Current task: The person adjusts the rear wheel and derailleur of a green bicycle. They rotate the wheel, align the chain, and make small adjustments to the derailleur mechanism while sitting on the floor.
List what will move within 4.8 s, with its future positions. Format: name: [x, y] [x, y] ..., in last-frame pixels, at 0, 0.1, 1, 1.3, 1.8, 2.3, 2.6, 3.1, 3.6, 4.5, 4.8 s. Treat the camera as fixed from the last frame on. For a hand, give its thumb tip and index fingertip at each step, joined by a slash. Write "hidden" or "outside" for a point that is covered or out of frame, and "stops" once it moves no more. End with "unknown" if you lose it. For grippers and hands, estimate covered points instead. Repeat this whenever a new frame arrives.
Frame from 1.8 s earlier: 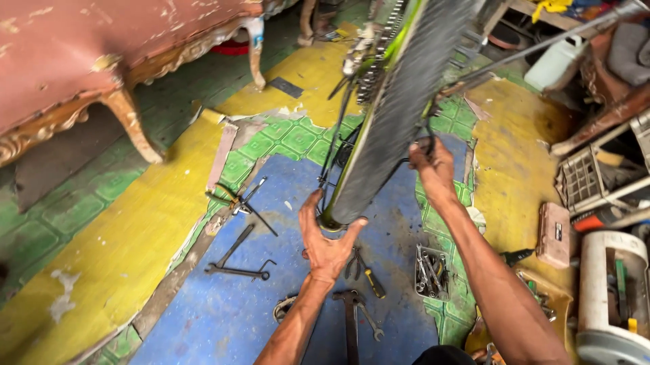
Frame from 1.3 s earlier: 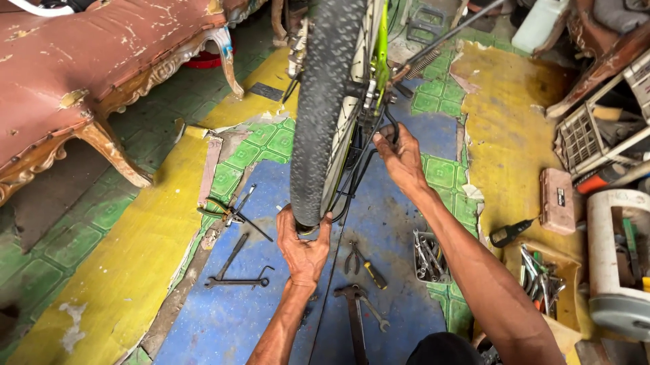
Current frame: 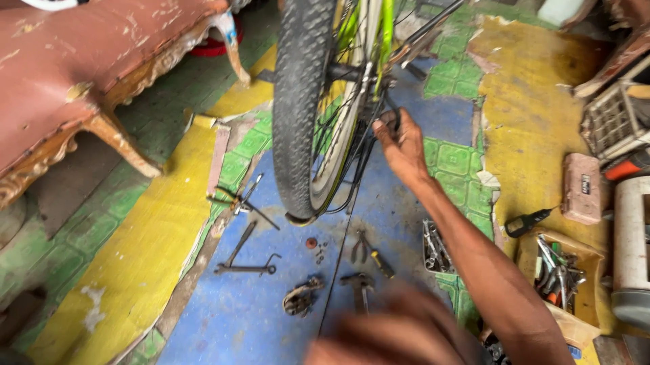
bicycle rear wheel with black knobby tire: [315, 96] [315, 96] [315, 89] [314, 90] [316, 91] [313, 106] [313, 130] [313, 132] [315, 131] [311, 137] [309, 138]
left hand: outside/[439, 307] outside/[448, 329] [312, 177]/[276, 152] [307, 184]/[272, 168] [325, 189]/[277, 167] [322, 189]/[293, 182] [318, 195]/[297, 185] [314, 200]/[295, 181] [318, 204]/[299, 188] [316, 207]/[302, 195] [317, 204]/[304, 193]
right hand: [376, 124]/[383, 124] [372, 119]/[380, 121] [372, 123]/[379, 123] [372, 124]/[379, 124] [374, 125]/[381, 125] [374, 126]/[381, 125] [375, 125]/[378, 123] [370, 123]/[375, 124] [367, 124]/[373, 123] [372, 125]/[377, 120] [366, 205]/[366, 205]

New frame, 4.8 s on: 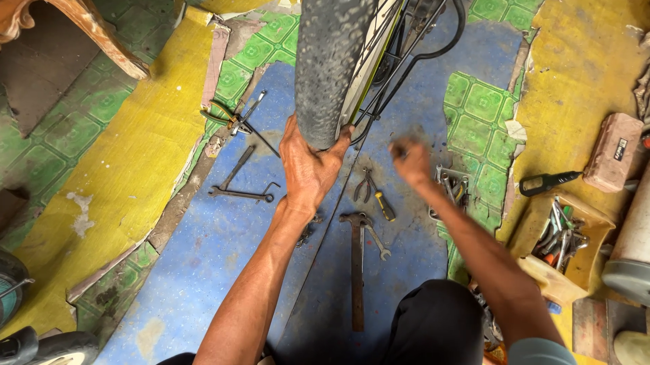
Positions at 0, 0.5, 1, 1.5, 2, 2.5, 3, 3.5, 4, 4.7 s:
bicycle rear wheel with black knobby tire: [337, 56] [333, 47] [336, 53] [338, 48] outside outside outside outside outside outside
left hand: [351, 131]/[336, 117] [351, 122]/[342, 115] [350, 129]/[340, 117] [349, 127]/[334, 115] [348, 130]/[337, 119] [349, 130]/[334, 116] [346, 130]/[333, 117] [346, 131]/[333, 115] [351, 126]/[320, 111] [347, 141]/[300, 93]
right hand: [391, 143]/[390, 144] [361, 164]/[364, 159] [340, 170]/[345, 169] [374, 193]/[381, 192] [427, 89]/[429, 79] outside outside outside outside [459, 9]/outside

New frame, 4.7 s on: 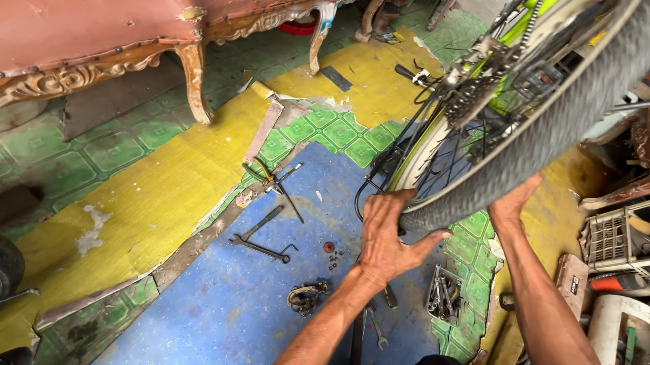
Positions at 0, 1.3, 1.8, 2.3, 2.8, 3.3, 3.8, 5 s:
bicycle rear wheel with black knobby tire: [528, 117] [521, 119] [511, 125] [484, 129] [474, 132] [474, 131] [487, 135] [489, 137]
left hand: [447, 238]/[413, 193] [415, 235]/[398, 201] [415, 234]/[392, 198] [426, 236]/[395, 197] [422, 235]/[404, 215] [436, 238]/[405, 200] [441, 232]/[420, 210] [426, 231]/[415, 217]

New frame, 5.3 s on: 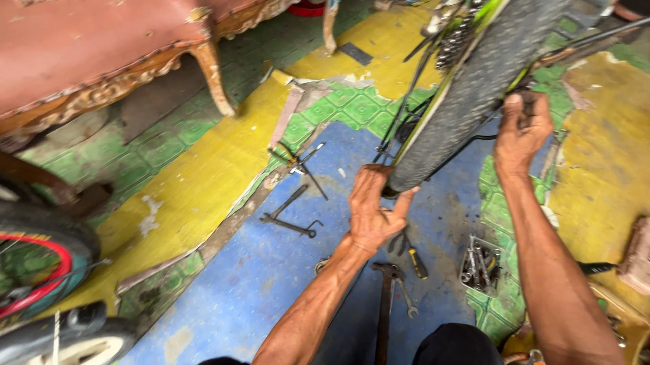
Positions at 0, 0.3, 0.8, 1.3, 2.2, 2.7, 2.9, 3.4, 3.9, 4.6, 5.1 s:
bicycle rear wheel with black knobby tire: [472, 81] [476, 80] [468, 87] [462, 100] [515, 29] stops
left hand: [413, 187]/[396, 171] [419, 193]/[398, 164] [404, 181]/[409, 148] [420, 170]/[421, 134] [423, 201]/[366, 166] [411, 192]/[380, 167] [408, 192]/[381, 166] [411, 200]/[379, 165] [353, 213]/[349, 185] [272, 174]/[249, 144] [247, 11]/outside
right hand: [514, 95]/[512, 104] [514, 98]/[511, 107] [514, 96]/[513, 104] [515, 96]/[515, 106] [516, 95]/[515, 104] [517, 94]/[514, 103] [517, 92]/[515, 102] [522, 91]/[519, 102] [518, 108]/[524, 108] [343, 257]/[354, 227] outside/[366, 9]

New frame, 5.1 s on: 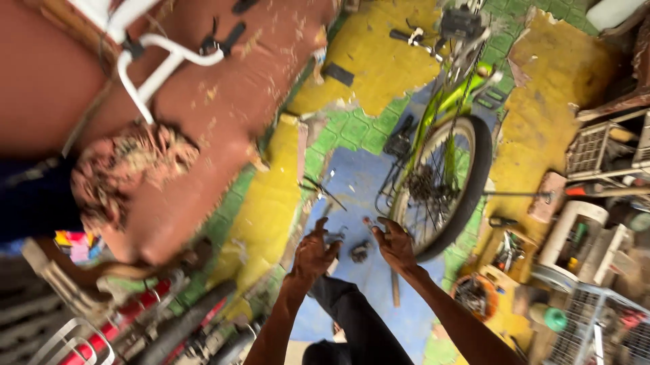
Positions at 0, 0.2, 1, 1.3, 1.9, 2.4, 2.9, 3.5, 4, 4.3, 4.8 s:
left hand: [339, 245]/[323, 218] [341, 213]/[330, 183] [401, 157]/[417, 138] [401, 175]/[427, 163] [419, 185]/[424, 188] [426, 168]/[437, 172] [391, 159]/[406, 156] [414, 177]/[431, 176] [423, 186]/[435, 186] [422, 184]/[433, 184] [422, 186]/[418, 181]
right hand: [372, 227]/[377, 215] [361, 188]/[369, 181] [390, 180]/[399, 184] [400, 195]/[409, 204] [417, 200]/[423, 210] [415, 203]/[422, 211] [387, 202]/[392, 214] [398, 194]/[402, 212] [401, 199]/[410, 210] [400, 208]/[408, 207] [401, 201]/[415, 209]

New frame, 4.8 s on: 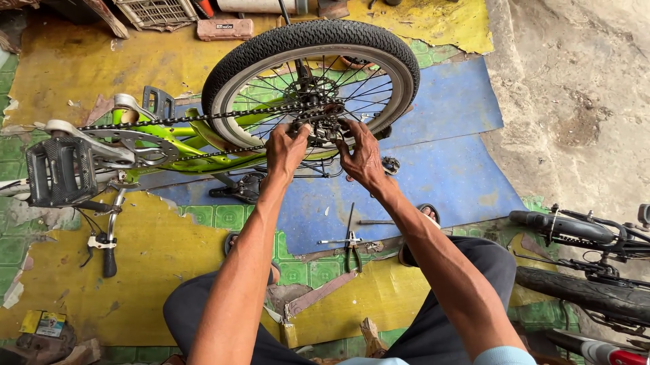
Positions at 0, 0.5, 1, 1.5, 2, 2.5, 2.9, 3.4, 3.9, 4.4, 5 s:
left hand: [306, 126]/[299, 136] [314, 127]/[307, 149] [324, 131]/[311, 133] [327, 126]/[313, 133] [302, 129]/[303, 139] [317, 128]/[300, 112] [319, 126]/[308, 110] [312, 133]/[293, 114] [294, 159]/[280, 141] [265, 165]/[229, 145] [284, 156]/[282, 150]
right hand: [340, 140]/[342, 119] [330, 146]/[330, 126] [342, 148]/[334, 131] [348, 146]/[334, 131] [344, 139]/[342, 122] [341, 140]/[339, 125] [335, 141]/[333, 127] [343, 135]/[352, 107] [341, 187]/[345, 169] [354, 159]/[362, 137] [343, 147]/[345, 122]

